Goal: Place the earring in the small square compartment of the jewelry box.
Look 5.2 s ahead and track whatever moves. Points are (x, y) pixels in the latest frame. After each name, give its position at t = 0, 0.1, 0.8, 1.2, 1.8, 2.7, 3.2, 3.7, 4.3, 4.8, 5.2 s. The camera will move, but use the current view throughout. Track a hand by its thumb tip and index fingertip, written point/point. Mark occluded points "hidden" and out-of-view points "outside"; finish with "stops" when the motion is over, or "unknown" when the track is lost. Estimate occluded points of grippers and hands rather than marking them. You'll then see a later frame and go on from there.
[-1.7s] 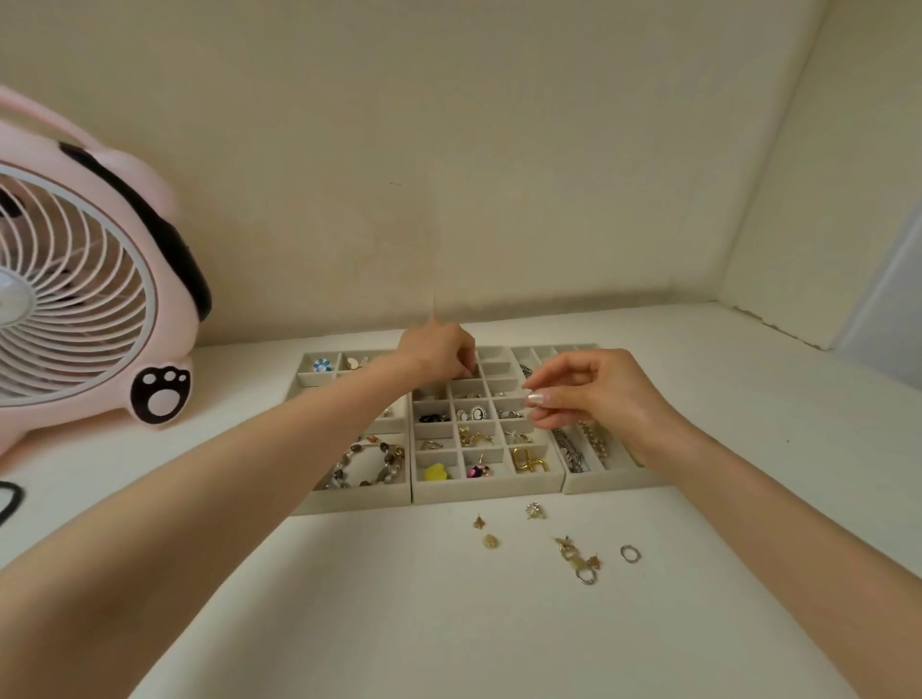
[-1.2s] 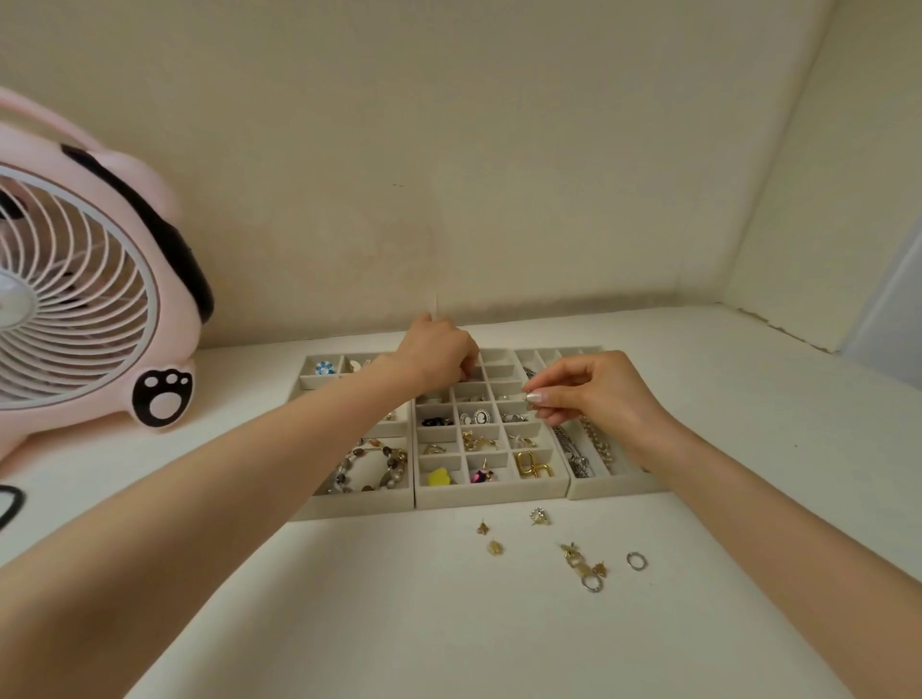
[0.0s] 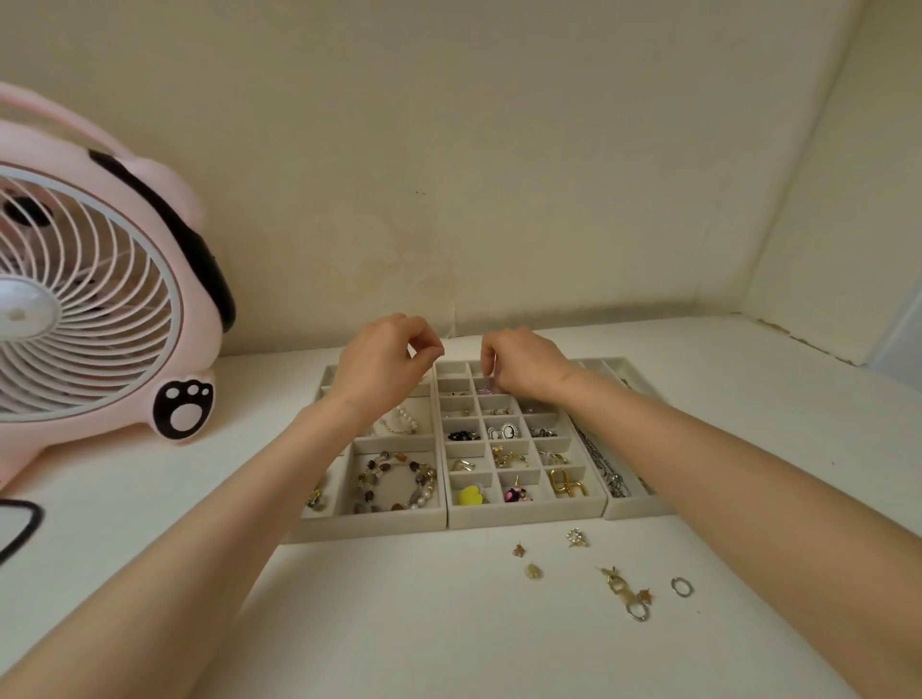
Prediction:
gold crystal flower earring: (576, 538) (576, 538) (576, 538) (576, 538) (576, 538) (576, 538) (576, 538) (580, 542) (619, 522) (664, 540) (663, 552)
gold crystal flower earring: (615, 581) (615, 581) (615, 581) (615, 581) (615, 581) (615, 581) (615, 581) (615, 581) (615, 581) (619, 580) (596, 544)
left hand: (437, 341)/(440, 347) (436, 342)/(440, 346) (448, 351)/(453, 354) (448, 353)/(452, 357) (444, 353)/(449, 357) (456, 360)/(460, 365) (517, 490)/(512, 483) (525, 550)/(536, 540) (562, 544)/(560, 532) (616, 580)/(626, 558) (596, 544)/(591, 533)
right hand: (500, 377)/(485, 374) (502, 374)/(485, 368) (516, 367)/(486, 382) (512, 366)/(484, 380) (479, 382)/(479, 385) (505, 370)/(506, 365) (561, 468)/(563, 466) (577, 548)/(573, 543) (617, 519)/(624, 528) (663, 546)/(657, 540) (655, 557)/(652, 549)

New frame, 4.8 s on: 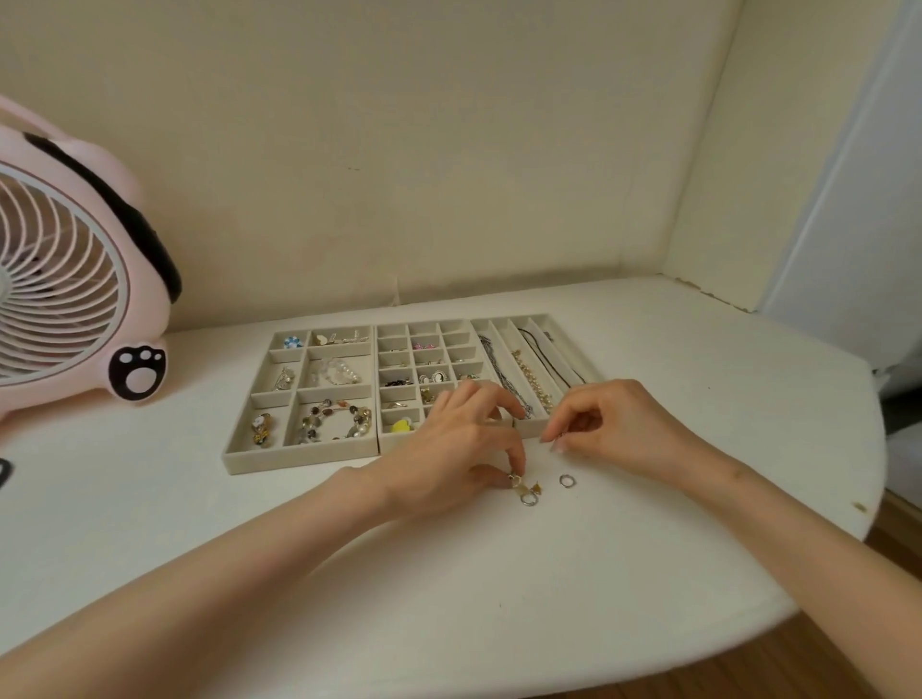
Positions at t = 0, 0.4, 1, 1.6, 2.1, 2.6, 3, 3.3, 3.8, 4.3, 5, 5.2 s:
gold crystal flower earring: (547, 444) (543, 450) (519, 405) (455, 317) (455, 342) (455, 342) (455, 342) (455, 342) hidden hidden hidden hidden
gold crystal flower earring: (516, 480) (495, 452) (455, 326) (452, 335) (450, 344) (450, 344) (450, 344) (450, 344) hidden hidden hidden hidden
gold leaf stud earring: (521, 490) (521, 490) (521, 490) (521, 490) (521, 490) (521, 482) (526, 440) (519, 421) (507, 423) (491, 418) (492, 471) (492, 471)
small gold star stud earring: (536, 490) (536, 490) (536, 490) (536, 490) (536, 490) (537, 479) (559, 433) (552, 426) (538, 426) stops
left hand: (515, 481)/(523, 464) (497, 453)/(493, 446) (457, 324)/(454, 320) (429, 336)/(427, 336) (446, 420)/(449, 415) (515, 470)/(528, 463) (526, 439)/(525, 450) (516, 416)/(520, 425) (506, 414)/(514, 429) (486, 420)/(484, 421) (495, 447)/(492, 440) (450, 416)/(454, 415)
right hand: (553, 453)/(543, 445) (544, 460)/(537, 450) (532, 408)/(515, 400) (457, 325)/(448, 311) (516, 410)/(505, 404) (534, 479)/(535, 477) (553, 434)/(557, 447) (548, 428)/(552, 440) (536, 421)/(533, 431) (537, 430)/(527, 416) (541, 417)/(528, 418) (539, 418)/(528, 423)

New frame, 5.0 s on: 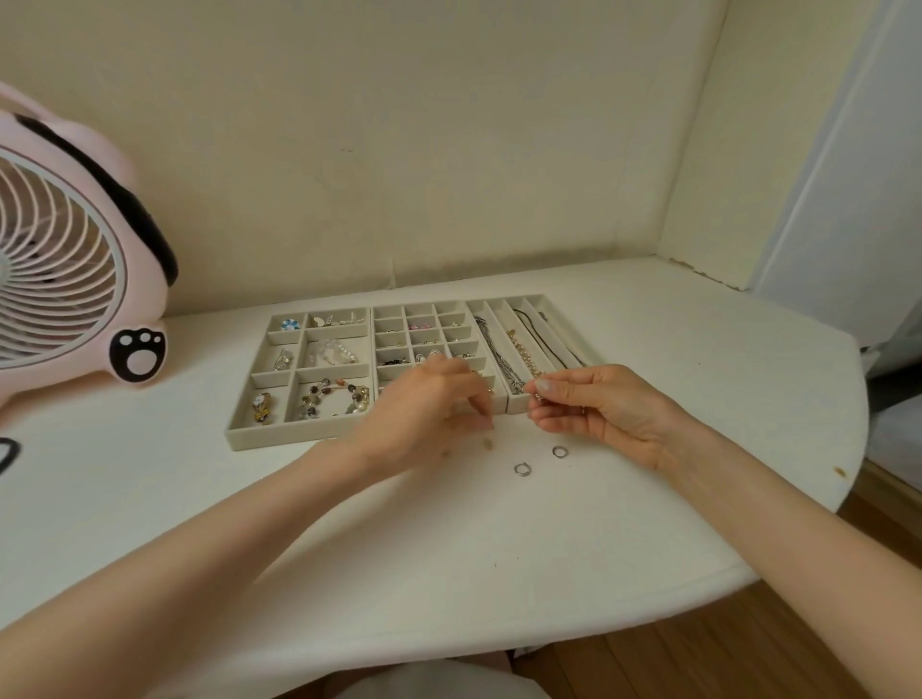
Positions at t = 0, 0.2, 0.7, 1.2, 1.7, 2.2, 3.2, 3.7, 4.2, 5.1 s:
gold leaf stud earring: (487, 442) (487, 442) (487, 442) (487, 442) (487, 442) (487, 442) (487, 442) (482, 447) (481, 421) (466, 391)
small gold star stud earring: (533, 392) (533, 392) (524, 399) (507, 399) (503, 393) (471, 296) hidden hidden hidden hidden
small gold star stud earring: (435, 439) (435, 439) (440, 429) (466, 391) (461, 374) (438, 289) hidden hidden hidden hidden
gold leaf stud earring: (445, 453) (445, 453) (445, 453) (445, 453) (445, 453) (445, 453) (445, 453) (451, 446) (463, 410) (459, 391)
left hand: (491, 420)/(487, 413) (446, 391)/(450, 389) (438, 417)/(442, 419) (460, 393)/(458, 387) (460, 371)/(460, 371) (435, 286)/(438, 287) (444, 359)/(444, 352) (456, 440)/(458, 427) (460, 409)/(465, 397) (464, 398)/(460, 383)
right hand: (535, 389)/(522, 392) (533, 391)/(523, 396) (532, 408)/(519, 400) (517, 411)/(504, 402) (512, 401)/(499, 395) (480, 306)/(472, 299) (480, 345)/(469, 339) (480, 456)/(472, 446) (480, 423)/(476, 415) (456, 398)/(463, 398)

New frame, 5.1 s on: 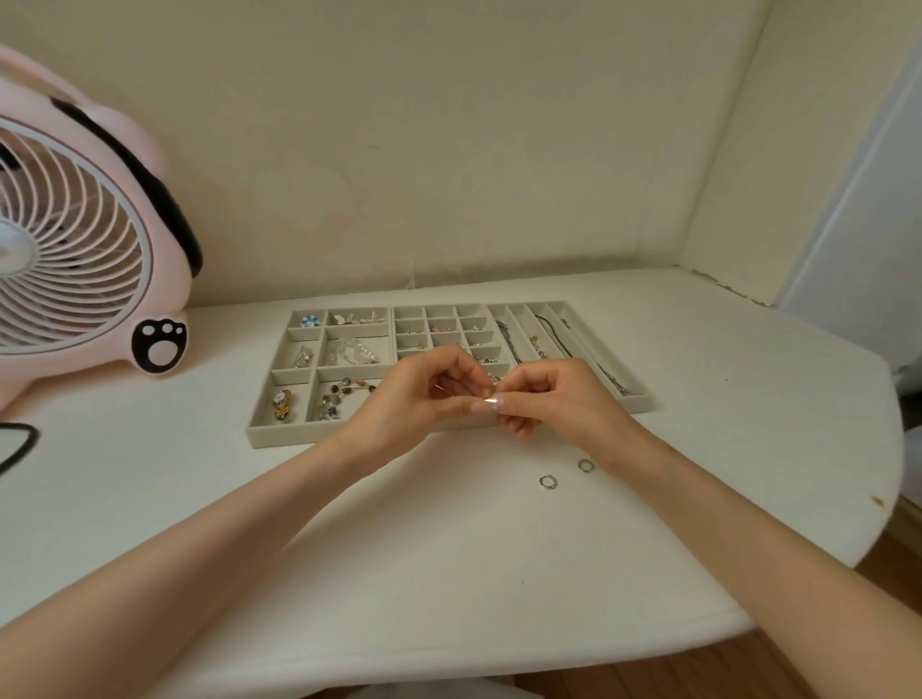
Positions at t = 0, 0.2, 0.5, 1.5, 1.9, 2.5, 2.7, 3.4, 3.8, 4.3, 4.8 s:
gold leaf stud earring: (494, 399) (486, 397) (498, 390) (508, 362) (461, 311) (463, 308) hidden hidden hidden hidden hidden
gold leaf stud earring: (487, 399) (479, 382) (483, 383) (439, 311) hidden hidden hidden hidden hidden hidden hidden
small silver hoop earring: (547, 481) (547, 481) (547, 481) (547, 481) (547, 481) (547, 481) (547, 481) (550, 481) (445, 323) (410, 305) hidden
small silver hoop earring: (586, 466) (586, 466) (586, 466) (586, 466) (586, 466) (586, 466) (586, 466) (578, 462) (555, 430) (483, 319) (420, 298)
left hand: (492, 407)/(489, 391) (477, 384)/(475, 380) (479, 384)/(479, 384) (420, 310)/(438, 310) (407, 301)/(422, 304) (427, 339)/(442, 342) (474, 387)/(487, 388) (554, 481)/(550, 464) (449, 324)/(440, 321) (409, 298)/(401, 299) (387, 342)/(391, 347)
right hand: (484, 405)/(490, 407) (500, 407)/(485, 393) (511, 412)/(491, 384) (518, 375)/(509, 360) (465, 319)/(459, 307) (470, 304)/(462, 304) (507, 355)/(500, 348) (568, 473)/(574, 458) (550, 439)/(564, 429) (484, 325)/(483, 322) (416, 291)/(417, 292)

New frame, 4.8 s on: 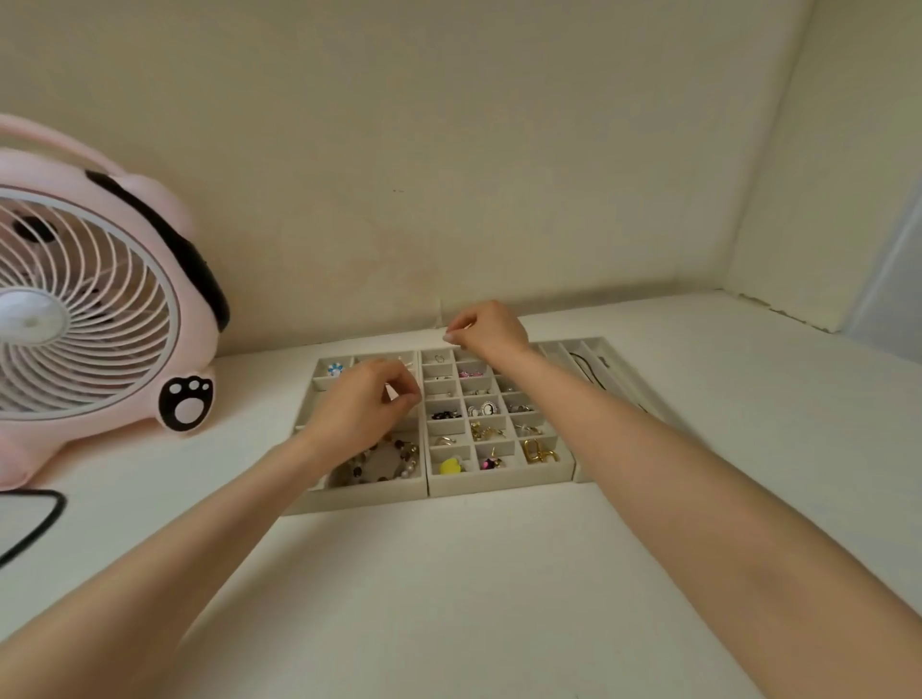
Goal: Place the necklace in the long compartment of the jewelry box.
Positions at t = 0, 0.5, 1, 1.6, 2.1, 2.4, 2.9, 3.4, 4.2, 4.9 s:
beige compartment jewelry box: (481, 415) (481, 415) (469, 430) (425, 485) stops
silver chain pendant necklace: (577, 441) (577, 441) (577, 441) (577, 441) (538, 508) (544, 509) (563, 485) (556, 483) (548, 486) (561, 465)
left hand: (413, 393)/(417, 397) (438, 409)/(432, 410) (409, 420)/(414, 404) (378, 417)/(377, 415) (498, 383)/(495, 373) (495, 389)/(491, 367) (528, 406)/(521, 380) (528, 397)/(521, 388) (482, 360)/(497, 368) (520, 391)/(511, 390)
right hand: (442, 334)/(444, 334) (618, 365)/(616, 358) (644, 400)/(642, 402) (613, 411)/(631, 406) (513, 402)/(515, 400) (519, 393)/(520, 393) (524, 363)/(518, 353) (523, 362)/(507, 342) (537, 360)/(513, 347) (524, 309)/(523, 325)

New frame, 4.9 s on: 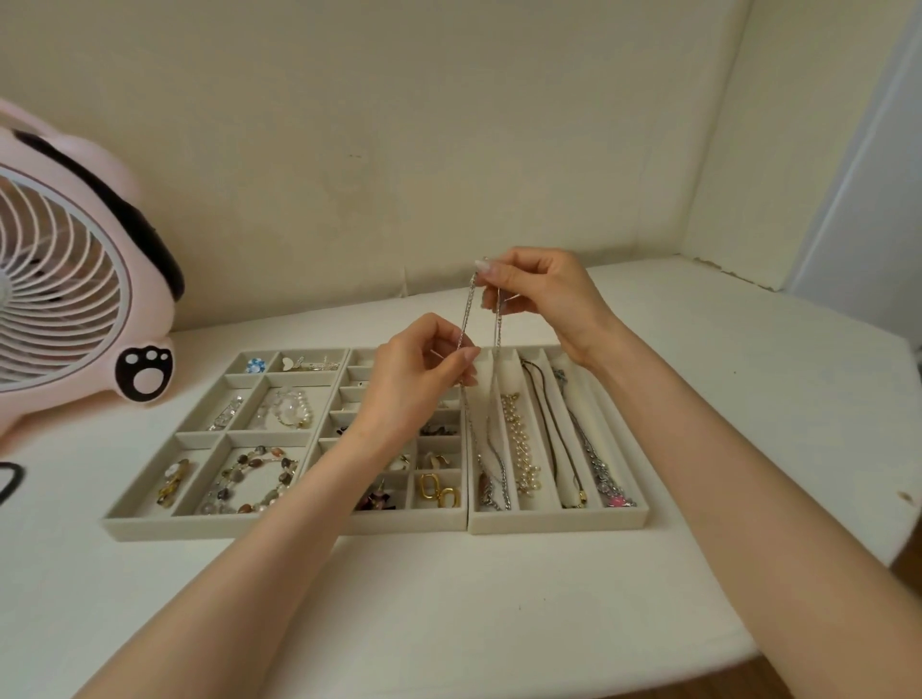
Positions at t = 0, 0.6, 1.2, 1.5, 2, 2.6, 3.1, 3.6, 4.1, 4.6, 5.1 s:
silver chain pendant necklace: (483, 389) (482, 329) (480, 272) (487, 279) (496, 320) (499, 349) (486, 375) (483, 389) (483, 394) (484, 402) (486, 405)
left hand: (474, 347)/(466, 348) (474, 364)/(457, 358) (470, 376)/(482, 379) (476, 388)/(488, 391) (484, 433)/(491, 434) (503, 451)/(505, 443) (463, 438)/(508, 450) (452, 440)/(505, 459) (453, 438)/(503, 465) (459, 437)/(501, 465) (464, 439)/(501, 464)
right hand: (475, 268)/(474, 284) (464, 194)/(471, 212) (458, 111)/(468, 135) (467, 107)/(477, 132) (482, 157)/(494, 170) (482, 213)/(494, 223) (466, 254)/(477, 261) (464, 277)/(475, 286) (464, 286)/(470, 295) (464, 308)/(471, 308) (485, 315)/(478, 306)

